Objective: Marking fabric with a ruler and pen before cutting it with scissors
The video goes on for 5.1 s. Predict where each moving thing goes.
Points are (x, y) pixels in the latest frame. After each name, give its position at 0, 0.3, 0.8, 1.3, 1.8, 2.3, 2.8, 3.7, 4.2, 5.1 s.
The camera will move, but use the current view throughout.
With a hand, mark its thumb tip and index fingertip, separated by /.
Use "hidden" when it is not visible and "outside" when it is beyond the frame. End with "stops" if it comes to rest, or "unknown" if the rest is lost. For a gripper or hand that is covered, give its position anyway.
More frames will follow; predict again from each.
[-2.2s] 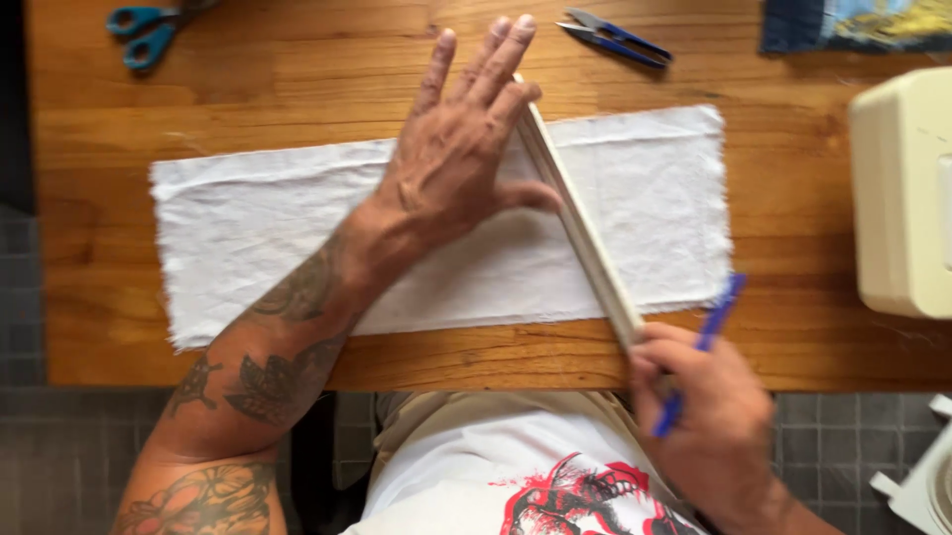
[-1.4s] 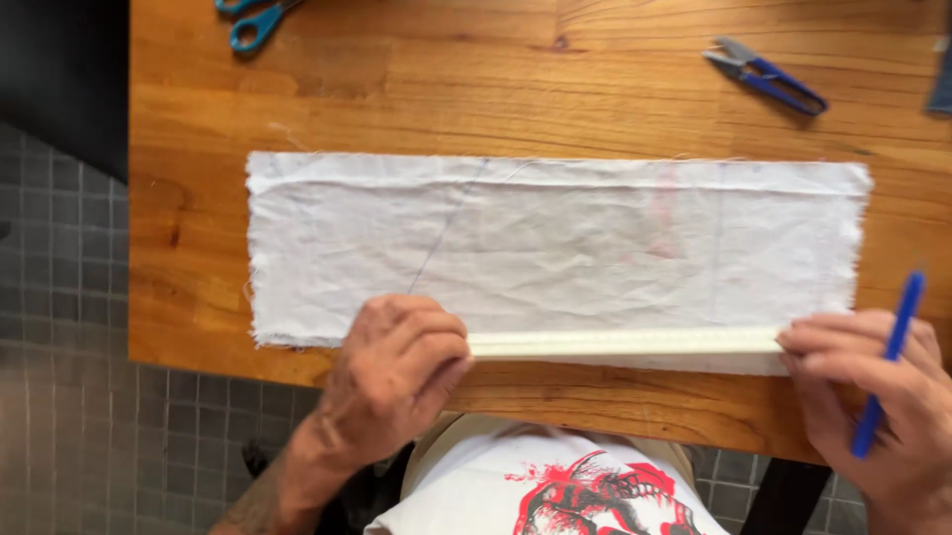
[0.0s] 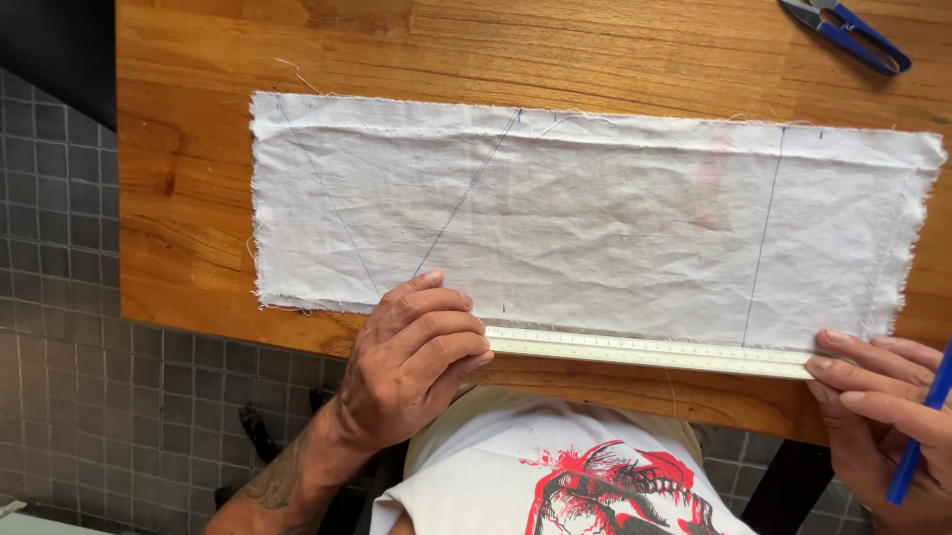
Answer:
triangular ruler: (617, 351) (625, 347) (631, 347) (652, 350) (655, 350) (655, 349) (657, 347) (586, 295) (585, 255) (588, 267)
blue pen: (925, 416) (939, 412) (939, 403) outside (768, 357) (755, 360) (748, 363) (712, 433) (673, 429) (695, 449)
left hand: (488, 349)/(483, 347) (495, 346)/(490, 345) (496, 343)/(491, 342) (501, 347)/(495, 340) (505, 343)/(500, 340) (504, 343)/(499, 341) (505, 343)/(500, 341) (476, 171)/(476, 179) (520, 83)/(508, 68) (591, 294)/(521, 90)
right hand: (821, 375)/(820, 375) (828, 387)/(844, 417) (847, 391)/(857, 405) outside/(920, 373) (699, 352)/(691, 339) (681, 347)/(690, 347) (675, 346)/(679, 348) (669, 418)/(668, 384) (633, 416)/(634, 388) (639, 445)/(647, 419)

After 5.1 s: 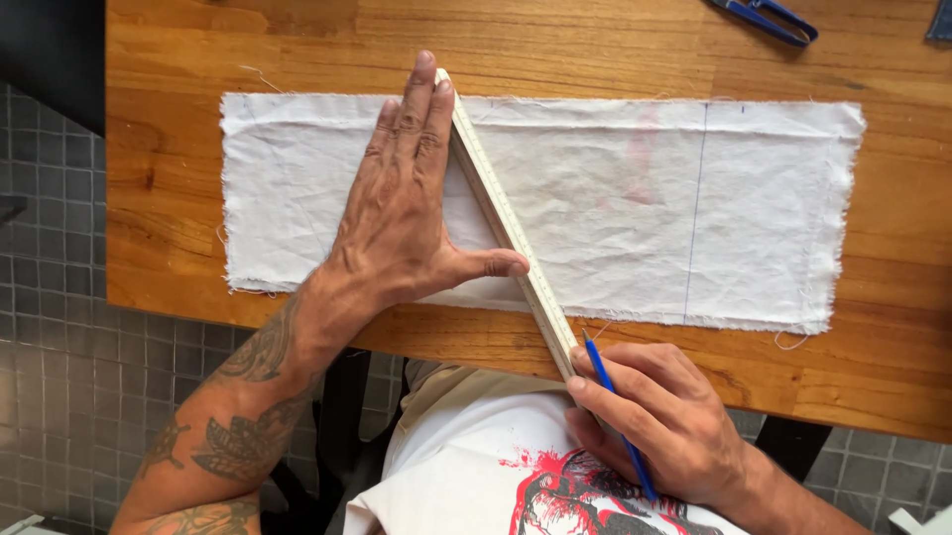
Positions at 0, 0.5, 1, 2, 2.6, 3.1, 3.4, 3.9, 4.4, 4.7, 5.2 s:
white fabric strip: (538, 205) (538, 205) (538, 205) (538, 205) (538, 205) (538, 205) (538, 205) (551, 210) (555, 186) stops
triangular ruler: (518, 245) (518, 245) (522, 247) (519, 251) (519, 248) (523, 248) (516, 247) (570, 247) (526, 222) (572, 222) (586, 222)
blue pen: (620, 416) (638, 406) (663, 268) (516, 135) (637, 366) (614, 366) (570, 384) (894, 238) (855, 250) (857, 244) (857, 252)
left hand: (532, 276)/(447, 85) (535, 277)/(444, 85) (537, 281)/(448, 86) (538, 276)/(449, 88) (541, 279)/(446, 89) (530, 271)/(459, 84) (545, 266)/(545, 132) (535, 334)/(613, 192) (514, 265)/(547, 178) (552, 259)/(602, 185) (566, 264)/(620, 178)
right hand: (572, 416)/(574, 387) (616, 396)/(585, 357) (624, 270)/(631, 254) (506, 145)/(495, 114) (628, 385)/(608, 342) (576, 404)/(592, 408) (534, 471)/(562, 442) (721, 285)/(809, 246) (708, 294)/(783, 266) (711, 276)/(782, 262) (715, 277)/(785, 264)

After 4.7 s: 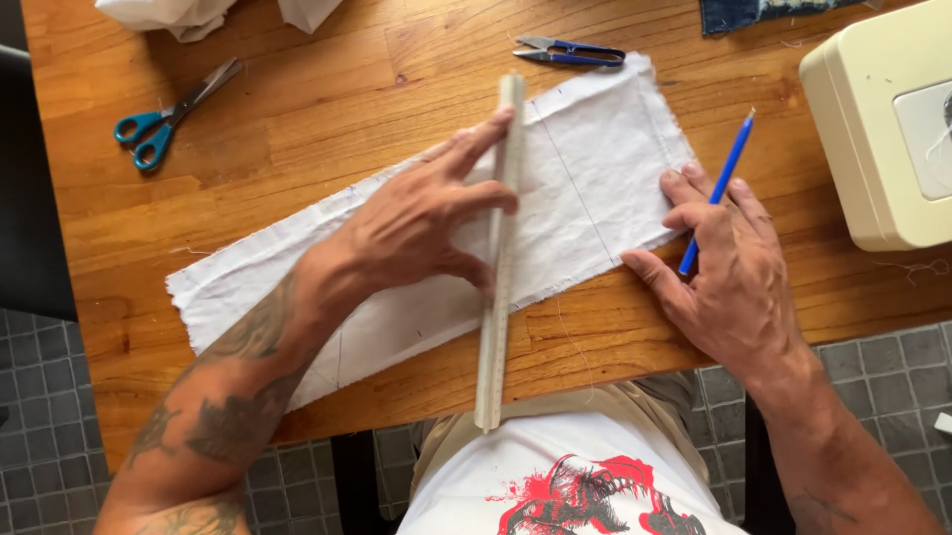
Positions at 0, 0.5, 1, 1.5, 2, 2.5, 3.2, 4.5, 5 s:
blue pen: (717, 193) (730, 194) (727, 196) (674, 216) (572, 128) (562, 129) (524, 234) (536, 152) (477, 320)
left hand: (497, 289)/(511, 214) (506, 288)/(523, 205) (514, 286)/(523, 204) (514, 289)/(522, 205) (512, 289)/(519, 205) (512, 288)/(518, 204) (510, 291)/(521, 204) (508, 293)/(523, 183) (509, 301)/(516, 177)
right hand: (626, 257)/(671, 226) (630, 256)/(675, 227) (630, 255)/(674, 227) (672, 252)/(647, 190) (573, 139)/(574, 127) (566, 134)/(570, 128) (544, 242)/(551, 219) (557, 148)/(558, 127) (536, 343)/(535, 307)

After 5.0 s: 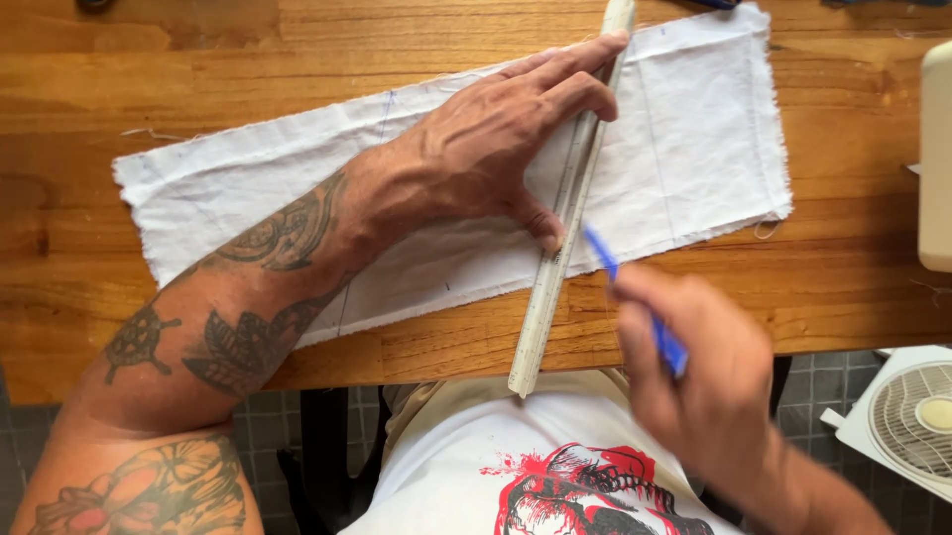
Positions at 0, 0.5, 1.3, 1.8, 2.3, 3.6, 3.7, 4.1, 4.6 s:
white fabric strip: (461, 245) (461, 245) (461, 245) (461, 245) (461, 245) (461, 245) (461, 245) (461, 245) (564, 206)
triangular ruler: (571, 193) (547, 214) outside outside outside stops
blue pen: (634, 297) (810, 384) (816, 83) (806, 82) outside (606, 4) stops
teal-handled scissors: outside outside outside outside outside (559, 317) (556, 337) (586, 370) (738, 145)
left hand: (561, 267)/(605, 122) (535, 225)/(555, 153) outside outside (339, 129)/(299, 71) (558, 306)/(546, 280) (553, 331)/(543, 308) (562, 335)/(553, 263) (419, 212)/(403, 205)
right hand: (625, 324)/(622, 281) (726, 351)/(785, 382) (715, 145)/(722, 90) (715, 148)/(739, 76) (567, 59)/(583, 54) (587, 352)/(570, 335) (594, 376)/(570, 356) (614, 423)/(578, 357) (748, 200)/(757, 155)

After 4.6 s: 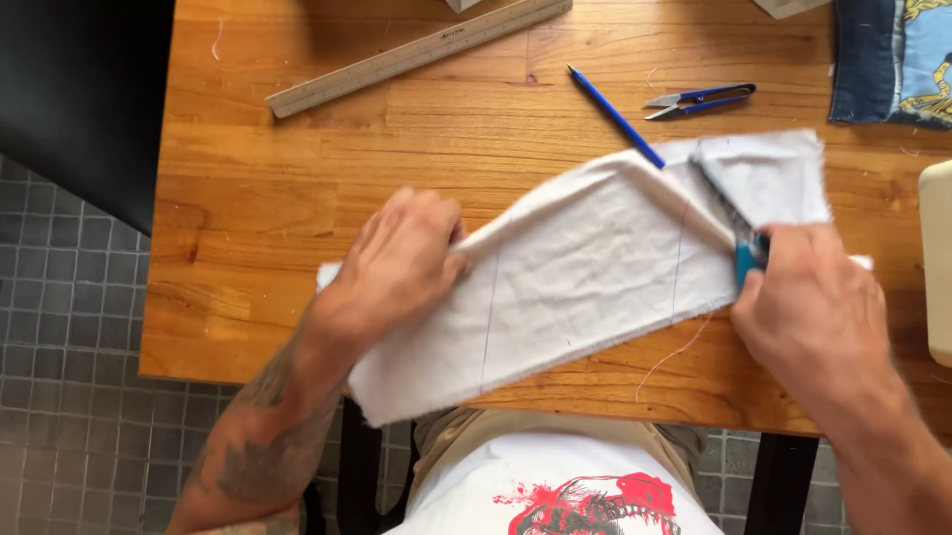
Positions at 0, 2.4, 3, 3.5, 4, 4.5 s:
white fabric strip: (588, 267) (459, 164) (511, 158) (533, 180) (552, 188) (548, 188)
teal-handled scissors: (741, 230) outside (655, 437) (621, 424) stops
left hand: (464, 258)/(453, 252) (431, 236)/(479, 211) (585, 330)/(593, 347) (597, 355)/(588, 375) (609, 350)/(631, 369) (616, 360)/(634, 381)
right hand: (755, 279)/(765, 241) (516, 65)/(541, 88) (640, 518)/(612, 456) (601, 491)/(569, 429) stops

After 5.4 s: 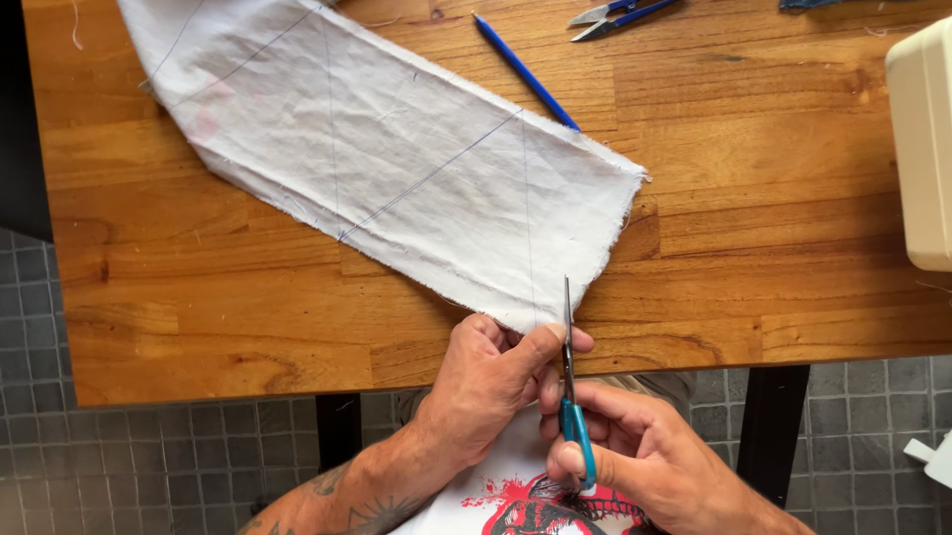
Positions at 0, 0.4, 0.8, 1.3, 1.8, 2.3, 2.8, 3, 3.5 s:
white fabric strip: (379, 149) (377, 144) (378, 146) (378, 150) (376, 154) (386, 151) (398, 153) (396, 156) (401, 169)
left hand: (565, 325)/(587, 347) (563, 324)/(584, 351) (565, 314)/(577, 336) (558, 316)/(587, 330) (561, 323)/(558, 324) (571, 335)/(552, 348) (575, 341)/(551, 356) (574, 347)/(551, 368) (568, 368)/(538, 385)
right hand: (563, 456)/(540, 414) (559, 454)/(535, 410) (566, 460)/(542, 410) (561, 454)/(540, 413) (572, 472)/(542, 430) (575, 461)/(544, 417) (582, 453)/(552, 419) (577, 454)/(549, 417) (588, 462)/(551, 422)

